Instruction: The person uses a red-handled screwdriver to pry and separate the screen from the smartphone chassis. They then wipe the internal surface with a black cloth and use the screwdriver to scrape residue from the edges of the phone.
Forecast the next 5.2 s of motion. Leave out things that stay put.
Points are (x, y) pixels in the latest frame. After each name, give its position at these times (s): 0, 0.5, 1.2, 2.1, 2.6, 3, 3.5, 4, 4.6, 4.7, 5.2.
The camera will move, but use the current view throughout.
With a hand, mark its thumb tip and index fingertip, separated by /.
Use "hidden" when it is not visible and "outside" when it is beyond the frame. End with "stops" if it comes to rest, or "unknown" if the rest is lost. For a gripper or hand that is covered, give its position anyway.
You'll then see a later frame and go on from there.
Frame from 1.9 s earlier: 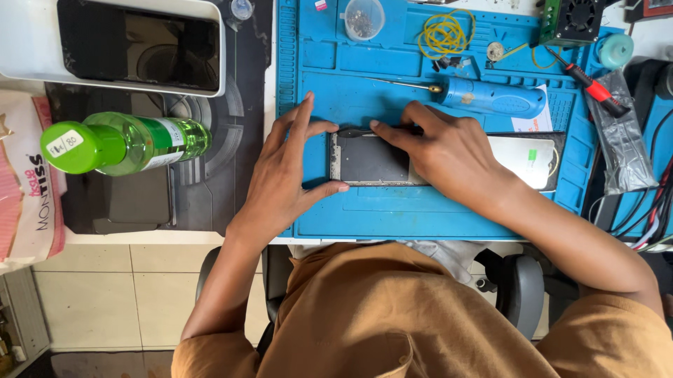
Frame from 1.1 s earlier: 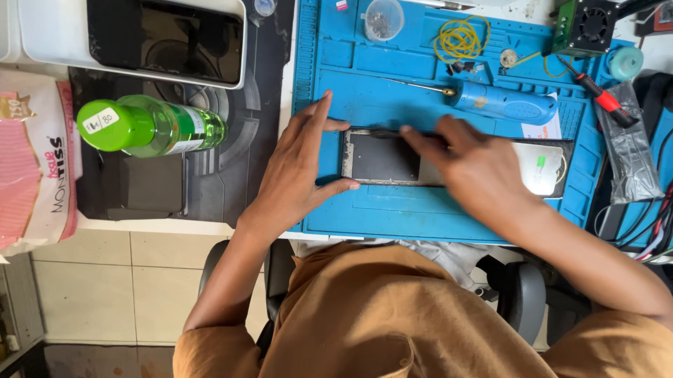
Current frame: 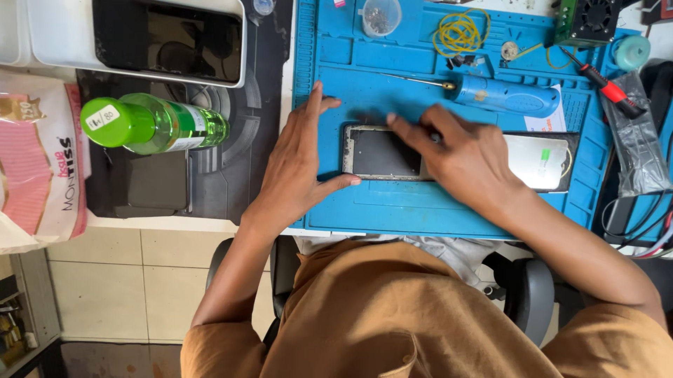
small black cleaning brush: (381, 120) (422, 141) (487, 103) (458, 138) (443, 157) (450, 176) (451, 188) (449, 189) (444, 187) (420, 186) (427, 180)
left hand: (360, 184)/(313, 83) (361, 184)/(314, 84) (362, 186)/(319, 83) (358, 181)/(327, 82) (356, 177)/(327, 81) (356, 178)/(327, 83) (357, 180)/(329, 86) (357, 182)/(332, 89) stops
right hand: (426, 148)/(390, 122) (470, 154)/(440, 129) (527, 127)/(508, 109) (658, 30)/(643, 26) (472, 188)/(458, 160) (467, 212)/(462, 184) (463, 225)/(462, 196) (464, 229)/(459, 197) (465, 220)/(455, 194) (444, 219)/(429, 191) (459, 215)/(443, 186)

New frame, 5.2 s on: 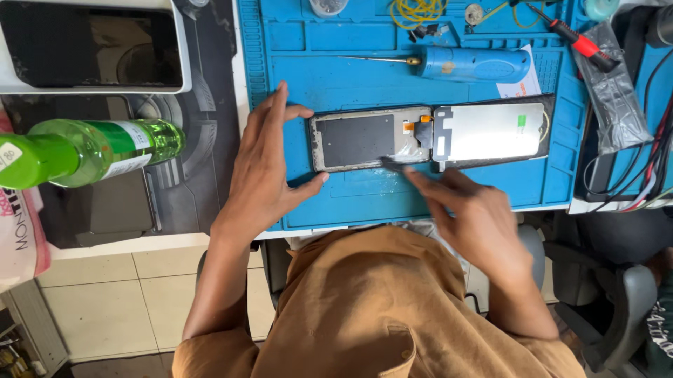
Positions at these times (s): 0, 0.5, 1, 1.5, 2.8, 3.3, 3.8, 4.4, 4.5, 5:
small black cleaning brush: (395, 166) (386, 164) (351, 169) (350, 165) (331, 174) (325, 161) (322, 174) (324, 158) (323, 173) (325, 191)
left hand: (324, 174)/(277, 83) (322, 174)/(275, 83) (323, 175)/(279, 85) (313, 179)/(282, 86) (288, 156)/(275, 85) (306, 151)/(287, 98) (302, 145)/(289, 98) (305, 146)/(299, 109) stops
right hand: (431, 197)/(411, 170) (436, 190)/(402, 169) (408, 188)/(371, 165) (402, 180)/(367, 168) (372, 187)/(342, 172) (367, 178)/(338, 160) (370, 185)/(336, 171) (373, 172)/(340, 158) (371, 184)/(340, 172) (374, 197)/(336, 190)

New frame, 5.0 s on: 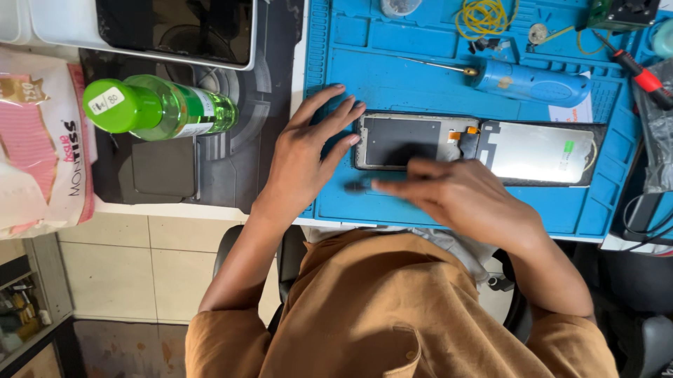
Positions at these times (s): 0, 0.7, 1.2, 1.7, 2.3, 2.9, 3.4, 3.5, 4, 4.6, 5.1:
small black cleaning brush: (363, 186) (393, 171) (375, 167) (426, 163) (419, 178) (431, 153) (436, 140) (411, 144) (382, 156) (367, 168) (370, 161)
left hand: (354, 138)/(356, 101) (352, 140)/(352, 102) (353, 139)/(355, 101) (361, 175)/(356, 98) (363, 174)/(358, 95) (361, 171)/(357, 90) (356, 167)/(355, 90) (355, 167)/(354, 91) (355, 169)/(362, 99) (341, 144)/(361, 95) (353, 143)/(356, 98)
right hand: (410, 199)/(374, 187) (429, 180)/(388, 169) (427, 190)/(393, 168) (470, 203)/(452, 175) (446, 219)/(437, 185) (454, 195)/(445, 159) (453, 172)/(442, 146) (439, 178)/(421, 149) (412, 180)/(389, 158) (401, 188)/(378, 170) (411, 184)/(384, 165)

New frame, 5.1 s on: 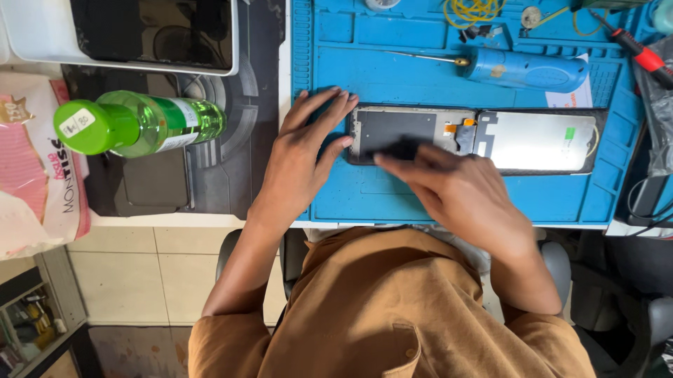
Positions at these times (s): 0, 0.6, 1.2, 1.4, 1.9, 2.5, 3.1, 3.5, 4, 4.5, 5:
small black cleaning brush: (367, 158) (363, 165) (423, 163) (423, 164) (414, 166) (441, 173) (473, 155) (449, 154) (462, 158) (418, 171) (420, 153)
right hand: (410, 179)/(382, 162) (425, 182)/(389, 163) (471, 181)/(436, 167) (469, 183)/(441, 167) (458, 181)/(429, 162) (476, 207)/(461, 174) (490, 192)/(485, 163) (473, 196)/(462, 165) (476, 198)/(472, 169) (447, 203)/(431, 175) (454, 185)/(439, 166)

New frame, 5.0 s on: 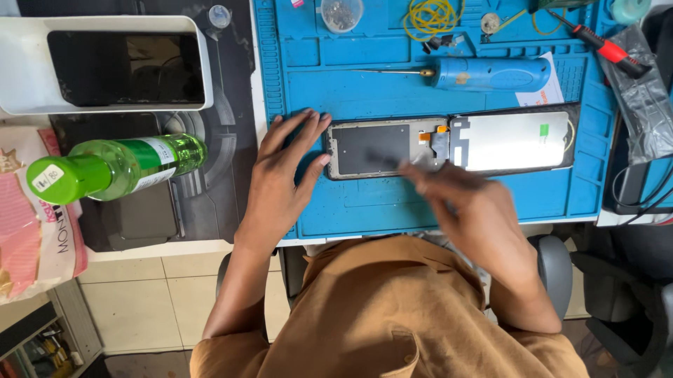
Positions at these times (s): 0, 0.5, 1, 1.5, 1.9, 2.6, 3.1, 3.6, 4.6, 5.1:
small black cleaning brush: (390, 163) (366, 162) (352, 147) (339, 157) (344, 165) (412, 174) (453, 170) (371, 213) (398, 173) (380, 164)
left hand: (327, 156)/(324, 117) (341, 188)/(318, 108) (339, 189)/(322, 114) (352, 221)/(316, 115) (312, 169)/(321, 117) (329, 174)/(324, 114) stops
right hand: (427, 191)/(409, 174) (405, 183)/(374, 160) (390, 166)/(364, 143) (384, 177)/(358, 158) (389, 185)/(364, 168) (443, 185)/(418, 167) (490, 204)/(476, 176) (411, 239)/(388, 213) (430, 212)/(416, 184) (415, 192)/(392, 164)

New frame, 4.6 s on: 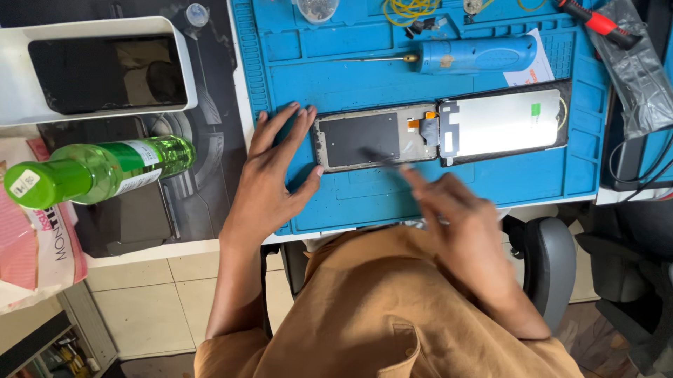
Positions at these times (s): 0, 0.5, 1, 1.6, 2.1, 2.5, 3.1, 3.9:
small black cleaning brush: (387, 161) (365, 152) (341, 138) (376, 216) (599, 150) (602, 116) (587, 85) (596, 87)
silver-backed phone screen panel: (501, 123) (501, 123) (501, 123) (501, 123) (501, 123) (501, 123) (501, 123) (514, 120)
left hand: (318, 168)/(307, 109) (315, 168)/(304, 108) (315, 168)/(301, 105) (301, 130)/(290, 89) (402, 138)/(429, 67) (445, 152)/(478, 78) (452, 142)/(462, 79) (457, 152)/(503, 72)
right hand: (421, 198)/(405, 170) (403, 178)/(376, 151) (382, 163)/(348, 136) (414, 223)/(383, 212) (611, 166)/(601, 134) (601, 134)/(607, 105) (601, 105)/(601, 91) (606, 105)/(606, 91)

